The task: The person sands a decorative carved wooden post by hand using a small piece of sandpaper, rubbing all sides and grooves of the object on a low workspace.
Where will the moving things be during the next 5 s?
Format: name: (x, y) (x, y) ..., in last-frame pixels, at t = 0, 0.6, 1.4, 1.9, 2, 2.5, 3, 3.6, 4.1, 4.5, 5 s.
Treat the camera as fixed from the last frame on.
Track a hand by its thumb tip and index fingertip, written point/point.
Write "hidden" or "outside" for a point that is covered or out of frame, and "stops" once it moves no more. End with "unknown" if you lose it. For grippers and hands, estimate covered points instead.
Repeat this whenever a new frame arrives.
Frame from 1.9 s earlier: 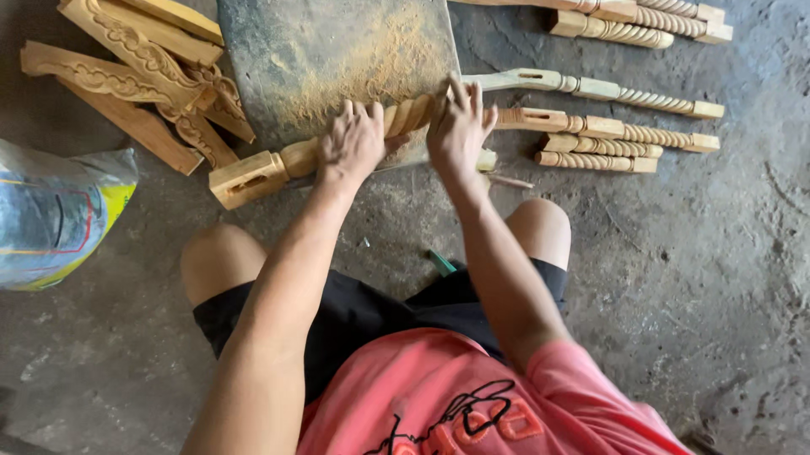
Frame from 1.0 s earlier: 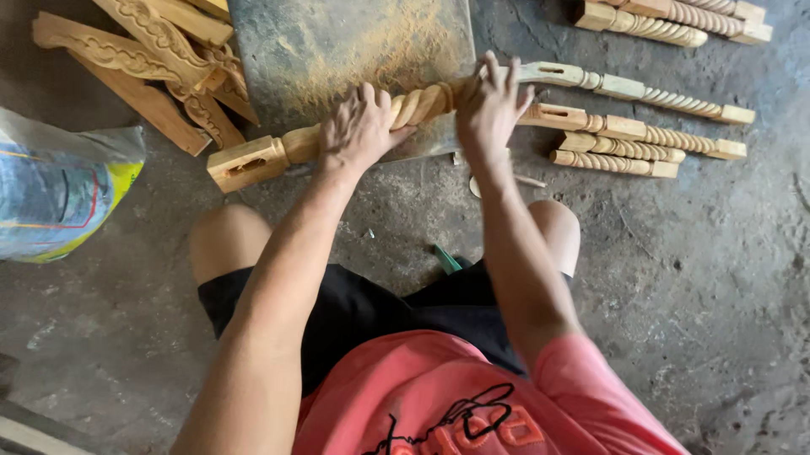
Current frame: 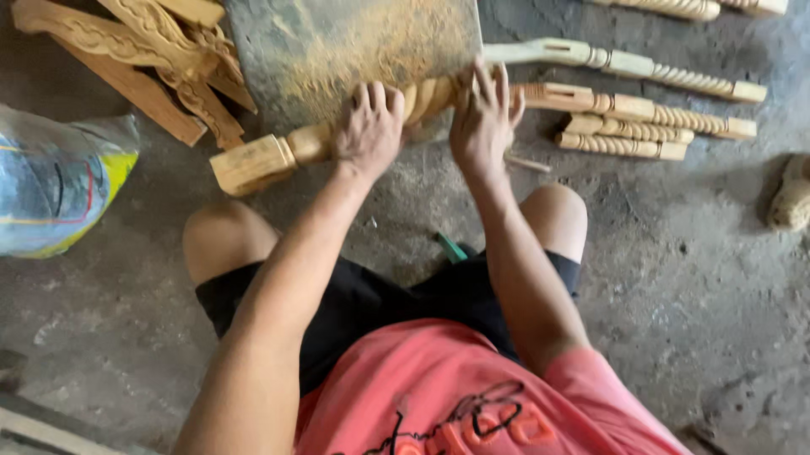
spiral-carved wooden post with square end: (352, 129) (351, 124) (346, 125) (350, 116) (352, 111) (373, 117) (363, 120) stops
small folded piece of sandpaper: (470, 78) (460, 61) (468, 78) (522, 95) (544, 94) (495, 50) (487, 27) (478, 21) (467, 55) (482, 27) (459, 51)
left hand: (393, 110)/(386, 94) (386, 99)/(383, 97) (380, 106)/(385, 95) (407, 112)/(386, 85) (405, 112)/(390, 78) (417, 93)/(397, 78) (392, 96)/(390, 87) (398, 100)/(389, 92) (398, 96)/(392, 89) (390, 95)/(389, 91) (399, 90)/(392, 79)
right hand: (465, 90)/(469, 62) (455, 69)/(448, 68) (473, 87)/(457, 77) (527, 108)/(513, 96) (540, 104)/(533, 95) (480, 58)/(490, 34) (485, 36)/(479, 36) (477, 15)/(476, 26) (462, 42)/(462, 40) (477, 34)/(478, 45) (457, 46)/(457, 46)

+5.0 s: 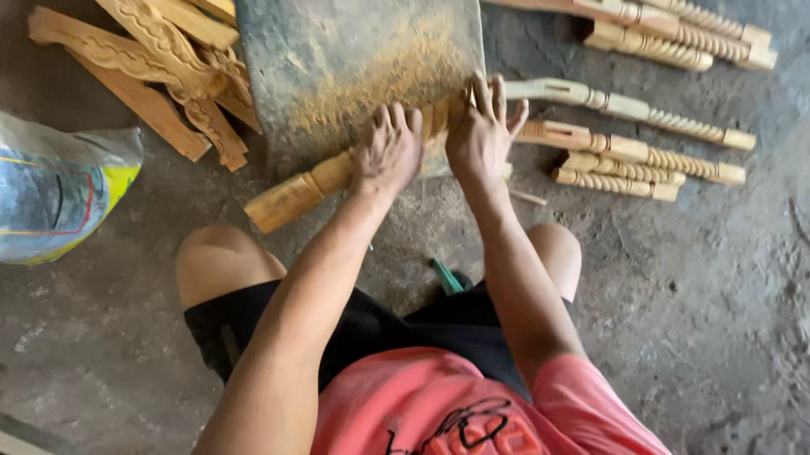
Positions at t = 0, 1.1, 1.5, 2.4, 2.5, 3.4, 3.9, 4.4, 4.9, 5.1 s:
spiral-carved wooden post with square end: (370, 153) (365, 154) (363, 154) (380, 134) (380, 134) (380, 134) (380, 134) (380, 134) (352, 120) (366, 125)
small folded piece of sandpaper: (470, 94) (484, 75) (516, 73) (433, 200) (440, 201) (404, 196) (417, 211) (412, 202) (454, 179) (468, 174)
left hand: (411, 126)/(404, 115) (406, 128)/(397, 118) (415, 135)/(396, 124) (406, 166)/(384, 145) (431, 209)/(414, 197) (387, 197)/(394, 196) (409, 196)/(415, 193) (394, 185)/(395, 191) (319, 190)/(291, 130) (340, 178)/(314, 149)
right hand: (468, 90)/(467, 88) (485, 82)/(483, 72) (519, 66)/(503, 70) (447, 186)/(438, 196) (453, 184)/(439, 187) (422, 209)/(432, 193) (437, 209)/(436, 187) (403, 238)/(423, 182) (440, 177)/(436, 164) (452, 175)/(453, 158)

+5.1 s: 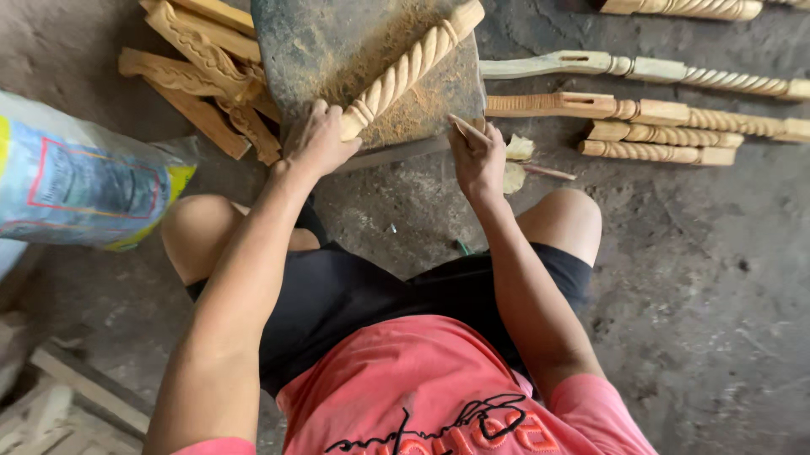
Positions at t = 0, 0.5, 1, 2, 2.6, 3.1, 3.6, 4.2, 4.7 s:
spiral-carved wooden post with square end: (377, 99) (381, 87) (381, 91) (388, 91) (390, 88) (384, 90) (390, 93) (401, 95) (416, 88)
small folded piece of sandpaper: (468, 129) (435, 18) (432, 17) (552, 54) hidden hidden hidden (494, 162) (473, 175)
left hand: (360, 152)/(337, 127) (371, 105)/(355, 97) (376, 113)/(364, 109) (390, 110)/(369, 96) (390, 115)/(365, 101) (384, 114)/(359, 100) (394, 116)/(367, 101) (416, 111)/(389, 91) (430, 103)/(405, 80)
right hand: (453, 132)/(452, 115) (435, 26)/(434, 27) (424, 36)/(427, 37) (547, 45)/(533, 41) (499, 160)/(496, 150) (515, 180)/(513, 175) (505, 174)/(504, 172) (493, 165)/(490, 164) (472, 179)/(472, 174)

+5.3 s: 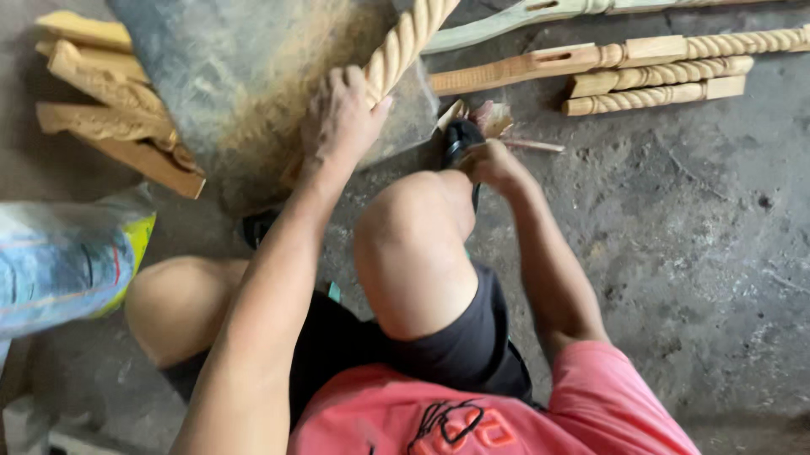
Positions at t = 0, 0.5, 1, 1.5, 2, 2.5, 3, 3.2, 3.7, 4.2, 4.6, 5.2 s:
spiral-carved wooden post with square end: (377, 78) (335, 83) (275, 146) (304, 123) (304, 127) (300, 123) (284, 127) (280, 124) (272, 122) (270, 123) (279, 133) (273, 146)
small folded piece of sandpaper: (470, 157) (612, 81) (307, 171) (338, 79) (321, 107) (291, 148) (323, 126) (339, 81) (333, 84) (331, 107) (337, 117) (341, 111)
left hand: (385, 96)/(352, 74) (344, 124)/(316, 99) (330, 197)/(300, 144) (339, 82)/(334, 84) (330, 89)/(329, 77) (296, 149)/(299, 126) (340, 132)/(335, 105) (347, 84)/(339, 67) (340, 95)/(343, 82) (340, 105)/(341, 89) (352, 123)/(347, 97) (353, 111)/(355, 104)
right hand: (469, 161)/(467, 157) (645, 69)/(617, 53) (328, 151)/(328, 135) (353, 117)/(346, 22) (360, 63)/(361, 31) (342, 119)/(357, 48) (353, 137)/(373, 50) (346, 116)/(371, 49) (358, 110)/(375, 56) (363, 92)/(366, 65) (372, 101)/(375, 76) (372, 105)/(375, 82)

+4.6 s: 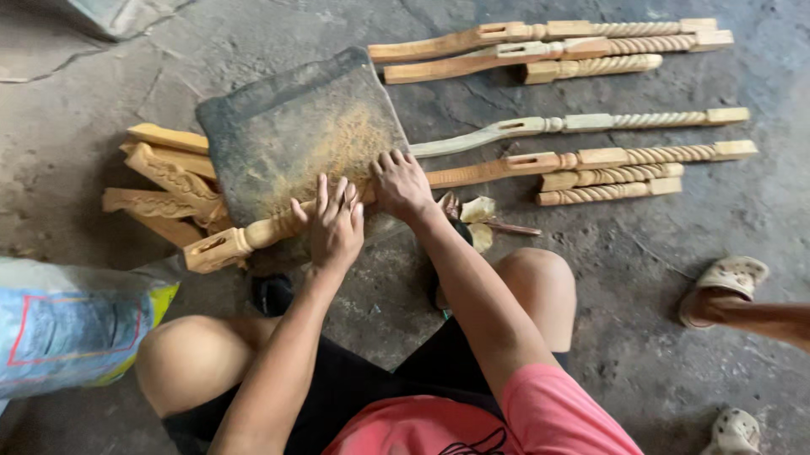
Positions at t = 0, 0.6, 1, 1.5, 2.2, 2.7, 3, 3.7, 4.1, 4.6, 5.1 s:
spiral-carved wooden post with square end: (301, 219) (300, 228) (298, 227) (303, 220) (299, 220) (293, 224) (291, 229) (312, 242) stops
small folded piece of sandpaper: (347, 203) (350, 199) (342, 201) (343, 204) (305, 240) (272, 228) (307, 216) (325, 204) (278, 212) (294, 213) (312, 214)
left hand: (358, 207)/(355, 189) (359, 198)/(361, 194) (352, 201)/(354, 196) (349, 207)/(350, 193) (307, 246)/(312, 236) (279, 235)/(279, 228) (317, 221)/(310, 215) (331, 211)/(332, 205) (293, 228)/(290, 221) (293, 224)/(284, 214) (312, 216)/(299, 200)
right hand: (374, 191)/(377, 173) (375, 194)/(377, 178) (375, 190)/(376, 172) (375, 187)/(376, 172) (357, 197)/(365, 163) (355, 213)/(361, 170) (360, 224)/(358, 178) (355, 222)/(357, 209) (308, 227)/(310, 195) (299, 218)/(301, 212) (326, 237)/(333, 212)

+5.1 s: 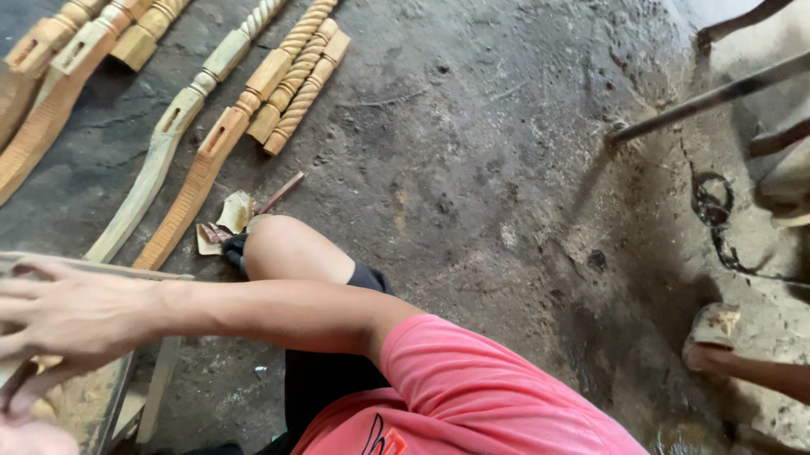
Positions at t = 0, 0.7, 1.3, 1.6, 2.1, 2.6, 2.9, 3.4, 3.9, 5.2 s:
spiral-carved wooden post with square end: (40, 407) (59, 395) (70, 373) (67, 376) (87, 373) (80, 371) (79, 369) (54, 368) (66, 377) (20, 428)
small folded piece of sandpaper: (15, 379) outside (44, 262) (30, 278) (62, 269) (62, 223) (35, 246) (18, 259) (35, 239) (81, 335)
left hand: (46, 367)/(11, 369) (98, 391)/(56, 418) (108, 366)/(71, 383) (98, 354)/(53, 381) (108, 349)/(70, 374) (101, 345)/(63, 370) (106, 351)/(63, 370) (95, 352)/(50, 370) (113, 354)/(62, 376) (95, 357)/(35, 370)
right hand: (26, 398)/(9, 367) (7, 346)/outside (81, 278)/(36, 270) (41, 299)/(43, 287) (64, 282)/(83, 274) (58, 228)/(89, 229) (32, 256)/(26, 237) (12, 271)/outside (30, 247)/(15, 223) (69, 351)/(59, 333)

